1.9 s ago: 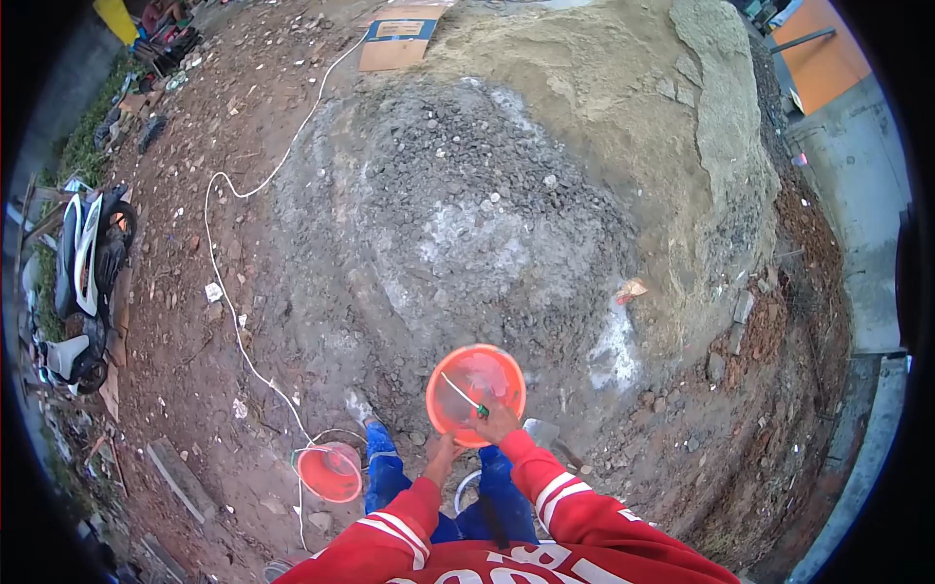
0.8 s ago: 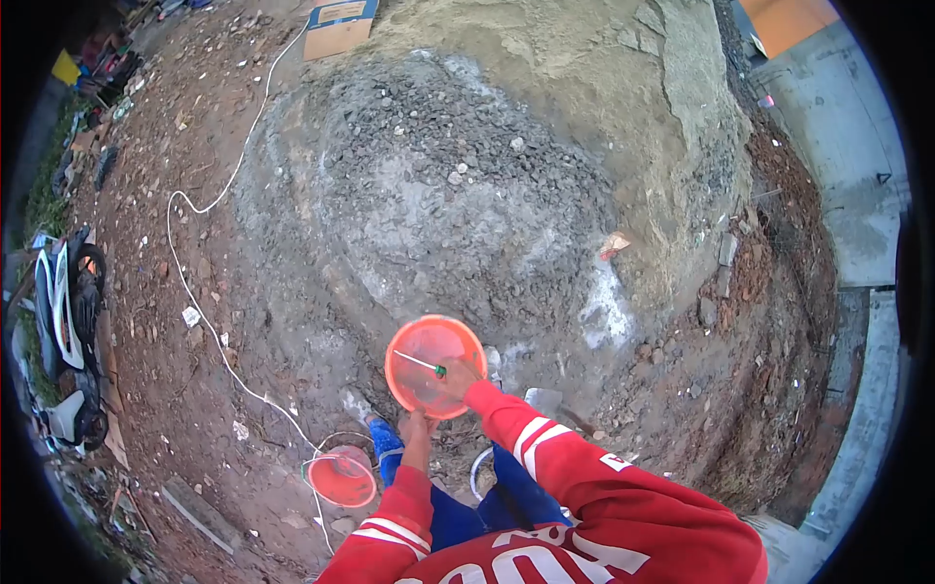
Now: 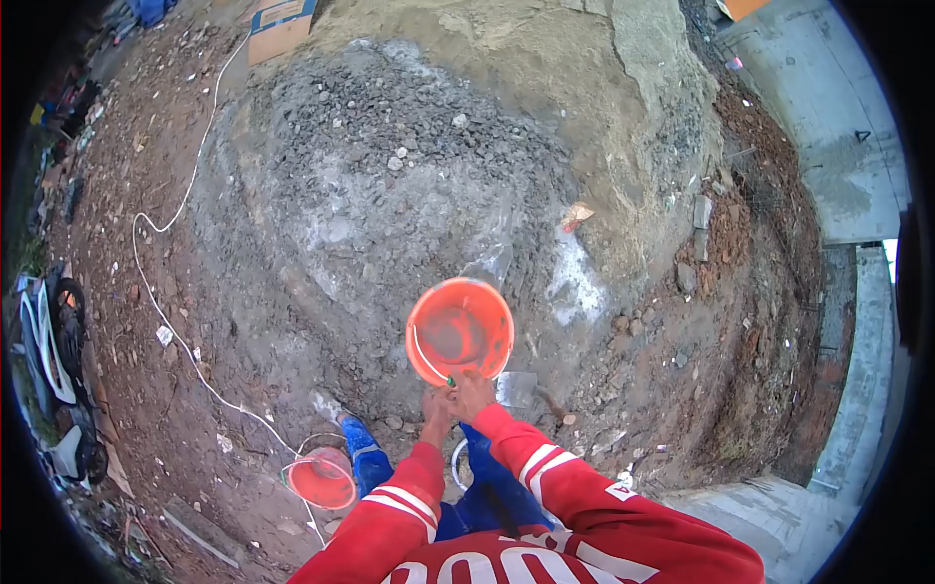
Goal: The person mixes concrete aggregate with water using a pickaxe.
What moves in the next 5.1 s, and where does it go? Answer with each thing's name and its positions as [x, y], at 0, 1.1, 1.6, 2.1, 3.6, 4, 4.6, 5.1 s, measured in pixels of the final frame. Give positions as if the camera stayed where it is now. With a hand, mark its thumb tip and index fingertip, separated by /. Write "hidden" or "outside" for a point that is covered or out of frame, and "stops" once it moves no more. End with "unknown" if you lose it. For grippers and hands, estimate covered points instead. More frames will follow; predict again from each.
orange bucket with green handle grip: [459, 333] [357, 373] [447, 511] [481, 542] [368, 450] [428, 286] [429, 383] [438, 272]
left hand: [448, 389]/[446, 386] [279, 441]/[276, 423] [229, 562]/[232, 559] [251, 556]/[238, 546] [351, 482]/[350, 476] [404, 352]/[416, 350] [404, 424]/[408, 423] [417, 332]/[427, 327]
right hand: [444, 397]/[454, 376] [421, 370]/[428, 376] [489, 498]/[491, 498] [499, 543]/[492, 547] [345, 446]/[358, 430] [396, 351]/[408, 318] [415, 372]/[426, 360] [418, 325]/[426, 297]

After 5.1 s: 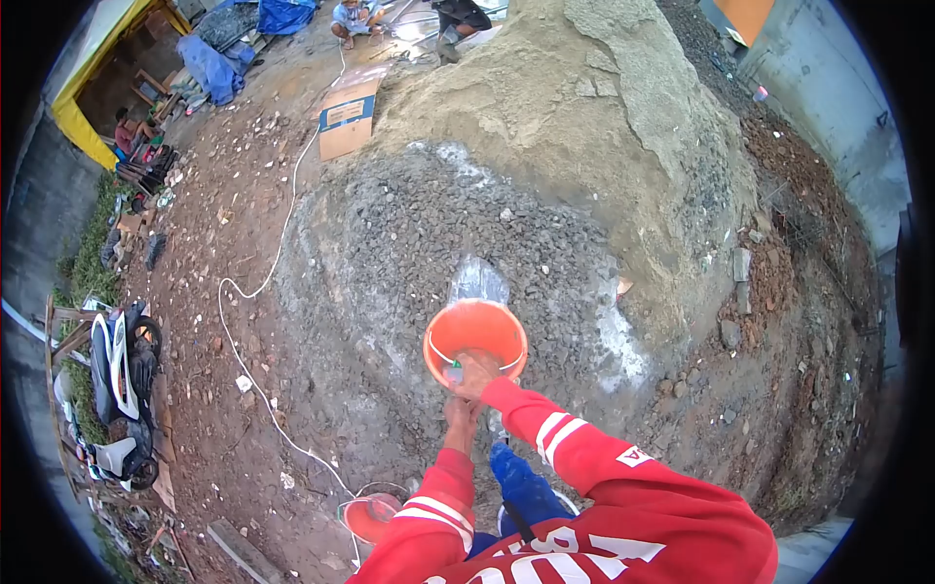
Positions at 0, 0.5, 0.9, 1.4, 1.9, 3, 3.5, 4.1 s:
orange bucket with green handle grip: [475, 346] [450, 441] [460, 430] [446, 420] [425, 441] [464, 391] [450, 388] [420, 380]
left hand: [460, 390]/[468, 387] [440, 477]/[444, 477] [456, 454]/[458, 454] [438, 462]/[442, 460] [422, 455]/[425, 452] [444, 416]/[445, 414] [435, 432]/[436, 430] [435, 384]/[432, 387]
right hand: [456, 383]/[464, 364] [433, 449]/[441, 436] [452, 413]/[466, 406] [431, 468]/[432, 444] [397, 426]/[407, 421] [438, 363]/[447, 361] [426, 406]/[431, 396] [473, 319]/[471, 328]

